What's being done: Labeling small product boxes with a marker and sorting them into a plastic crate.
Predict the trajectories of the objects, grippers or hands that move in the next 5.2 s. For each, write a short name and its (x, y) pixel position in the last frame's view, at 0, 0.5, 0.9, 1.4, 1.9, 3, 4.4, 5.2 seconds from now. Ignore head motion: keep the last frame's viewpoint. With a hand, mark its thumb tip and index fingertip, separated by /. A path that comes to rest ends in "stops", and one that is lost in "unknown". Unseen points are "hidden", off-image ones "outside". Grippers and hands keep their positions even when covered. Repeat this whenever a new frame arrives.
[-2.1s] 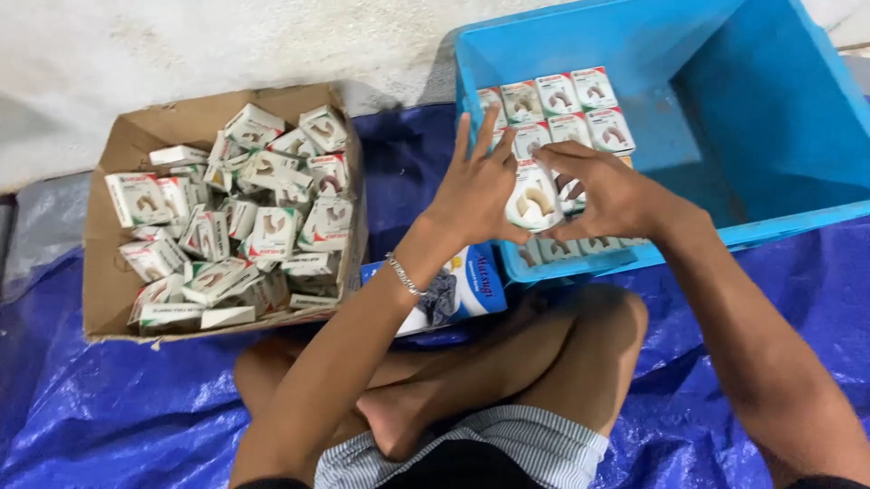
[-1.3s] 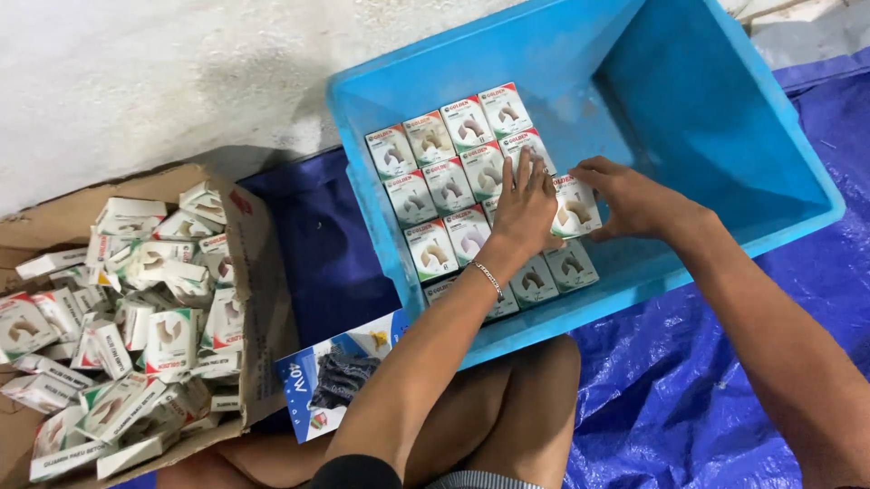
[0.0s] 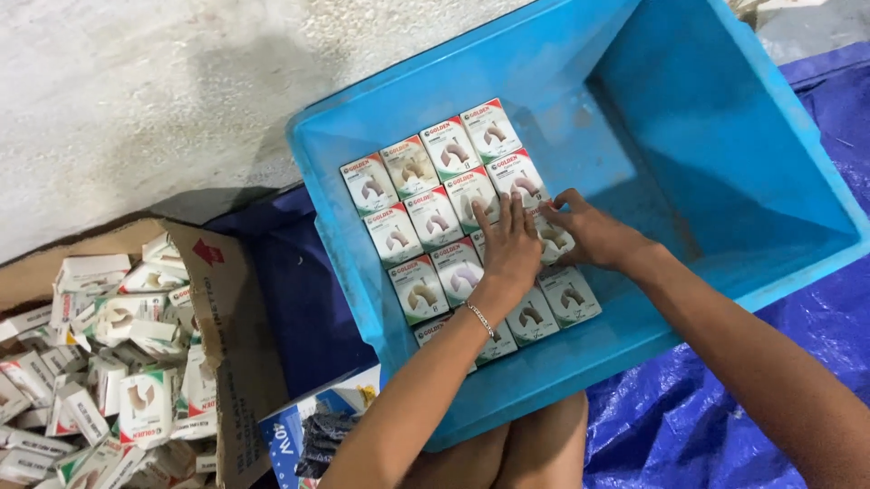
small white Golden product box: (145, 405) (145, 405) (145, 405) (145, 405) (145, 405) (142, 418) (307, 450) (316, 457)
dark patterned cloth: (328, 441) (328, 441) (328, 441) (328, 441) (328, 441) (328, 441) (351, 417) (308, 453)
left hand: (538, 258)/(528, 212) (519, 256)/(525, 215) (526, 306)/(517, 260) (452, 387)/(435, 379) (249, 438)/(221, 413) (164, 441)/(137, 375) (299, 488)/(290, 430) (305, 484)/(289, 426)
right hand: (560, 263)/(539, 210) (558, 268)/(542, 215) (528, 289)/(525, 252) (459, 384)/(485, 383) (172, 482)/(205, 472) (125, 478)/(94, 409) (355, 443)/(334, 405) (310, 480)/(276, 476)

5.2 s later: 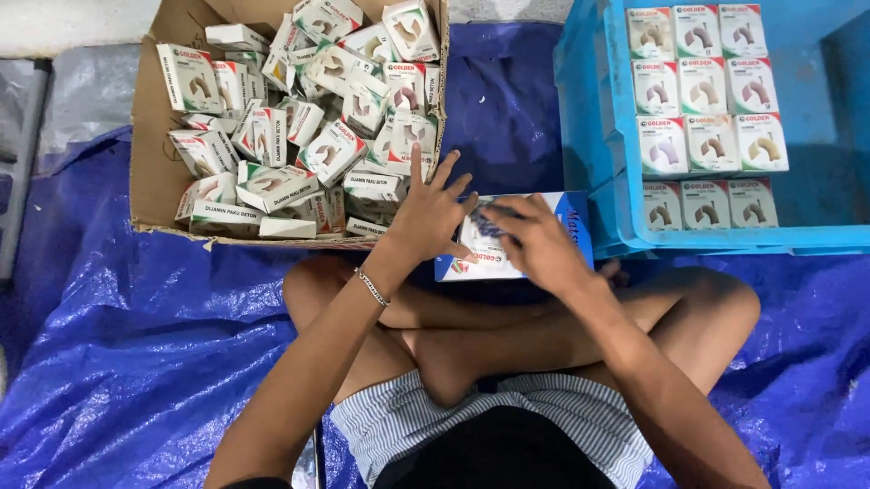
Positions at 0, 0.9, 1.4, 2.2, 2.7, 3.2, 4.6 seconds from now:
dark patterned cloth: (495, 223) (493, 258) (483, 222) (492, 248) (484, 218) (501, 211) (486, 214)
right hand: (503, 236)/(481, 216) (485, 268)/(475, 250) (478, 233)/(483, 198) (483, 262)/(489, 237) (484, 228)/(487, 202) (498, 220)/(505, 194) (482, 223)/(490, 198)

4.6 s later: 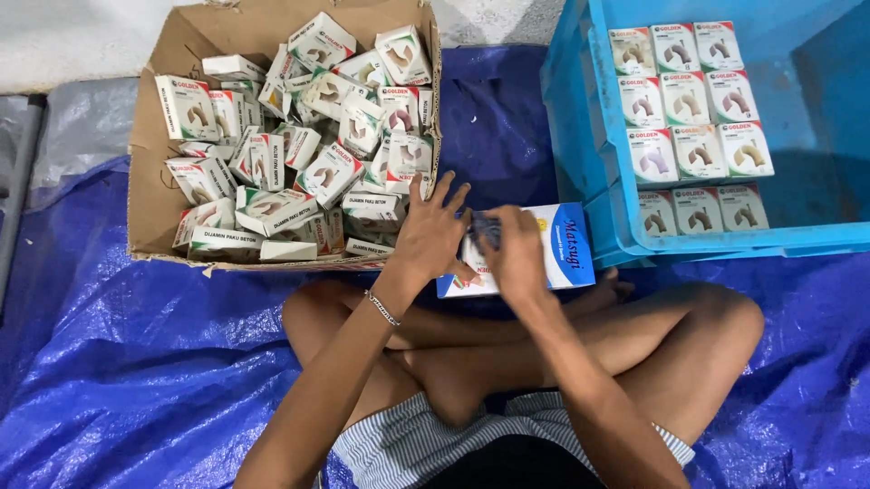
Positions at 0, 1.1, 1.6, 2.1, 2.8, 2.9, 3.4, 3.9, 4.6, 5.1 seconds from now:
dark patterned cloth: (485, 230) (517, 246) (489, 262) (484, 236) (486, 236) (486, 248) (496, 229) (515, 245) (516, 238) (500, 259)
right hand: (482, 239)/(488, 214) (508, 255)/(519, 233) (485, 272)/(494, 250) (479, 245)/(484, 224) (482, 242)/(487, 225) (478, 255)/(485, 236) (489, 235)/(494, 218) (504, 255)/(514, 237) (508, 244)/(517, 226) (487, 271)/(498, 253)

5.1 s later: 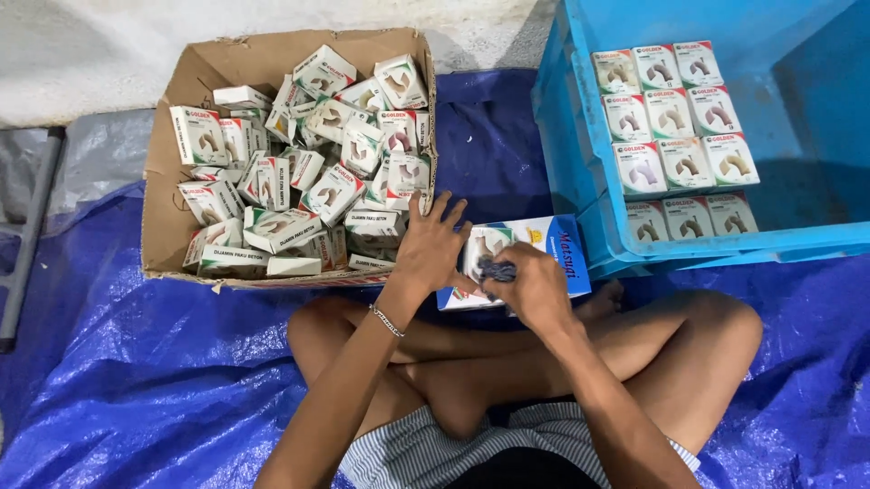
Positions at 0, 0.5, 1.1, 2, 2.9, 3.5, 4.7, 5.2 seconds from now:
small white Golden product box: (487, 254) (481, 259) (479, 262) (488, 257) (489, 252) (503, 243) (499, 274) (496, 273)
dark patterned cloth: (498, 270) (484, 252) (480, 251) (515, 271) (535, 274) (553, 270) (546, 266) (539, 290)
left hand: (481, 291)/(468, 228) (482, 291)/(466, 228) (483, 290)/(466, 228) (485, 288)/(470, 227) (496, 273)/(460, 228) (512, 258)/(474, 220) (485, 296)/(508, 240) (498, 298)/(483, 237)
right hand: (485, 282)/(495, 264) (472, 260)/(478, 242) (477, 259)/(481, 239) (504, 276)/(509, 257) (530, 267)/(539, 253) (552, 266)/(566, 255) (541, 254)/(545, 242) (530, 282)/(532, 268)

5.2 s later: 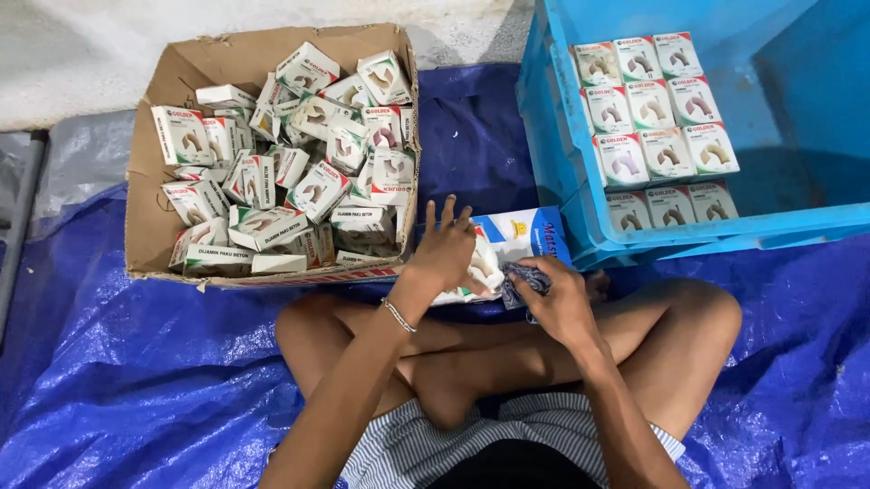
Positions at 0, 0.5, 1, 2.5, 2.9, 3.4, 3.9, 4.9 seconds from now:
small white Golden product box: (483, 266) (485, 272) (487, 268) (489, 258) (490, 257) (490, 249) (475, 261) (470, 262)
dark patterned cloth: (523, 281) (512, 246) (511, 246) (533, 263) (518, 240) (531, 248) (515, 238) (540, 227)
left hand: (484, 291)/(469, 231) (482, 301)/(481, 235) (481, 303)/(480, 237) (479, 291)/(476, 236) (480, 288)/(482, 238) (489, 280)/(468, 231) (440, 291)/(474, 222) (455, 294)/(464, 225)
right hand: (515, 274)/(517, 260) (505, 244)/(514, 228) (503, 244)/(512, 224) (519, 264)/(529, 250) (504, 233)/(511, 222) (521, 252)/(535, 232) (503, 255)/(506, 215) (483, 298)/(469, 227)

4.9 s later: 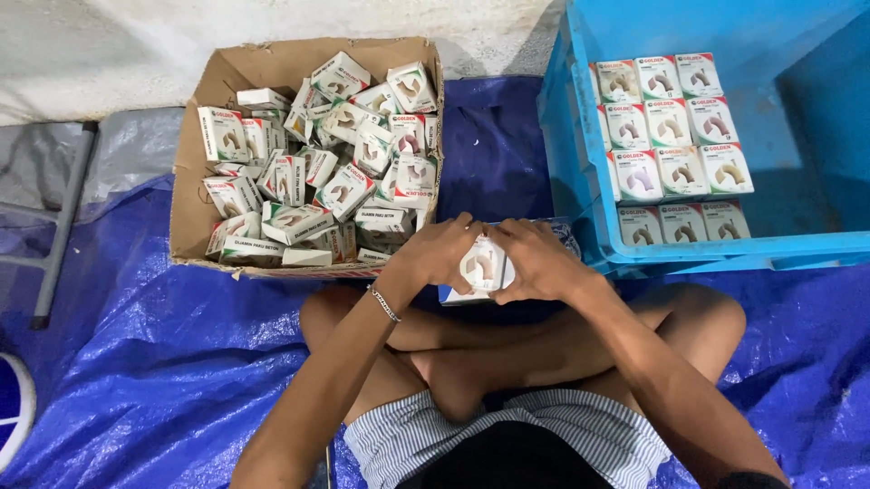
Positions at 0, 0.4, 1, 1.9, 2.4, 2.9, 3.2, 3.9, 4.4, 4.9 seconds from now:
small white Golden product box: (483, 265) (531, 224) (672, 178) (620, 232) (619, 236) (619, 239) (619, 239) hidden hidden hidden
small white Golden product box: (415, 179) (415, 179) (415, 179) (415, 179) (415, 179) (415, 179) (415, 179) (407, 182) (402, 183) (397, 182)
left hand: (467, 294)/(478, 229) (511, 260)/(529, 183) (637, 215)/(649, 144) (614, 200)/(607, 191) (600, 228)/(605, 217) (623, 214)/(617, 205) (633, 204)/(622, 204) (448, 162)/(459, 156) (401, 206)/(403, 146) (397, 215)/(398, 155)
right hand: (493, 300)/(484, 232) (546, 269)/(527, 183) (682, 220)/(667, 140) (625, 239)/(613, 215) (615, 235)/(616, 220) (626, 226)/(636, 232) (629, 228)/(646, 222) (444, 176)/(462, 169) (425, 193)/(434, 172) (407, 207)/(419, 176)

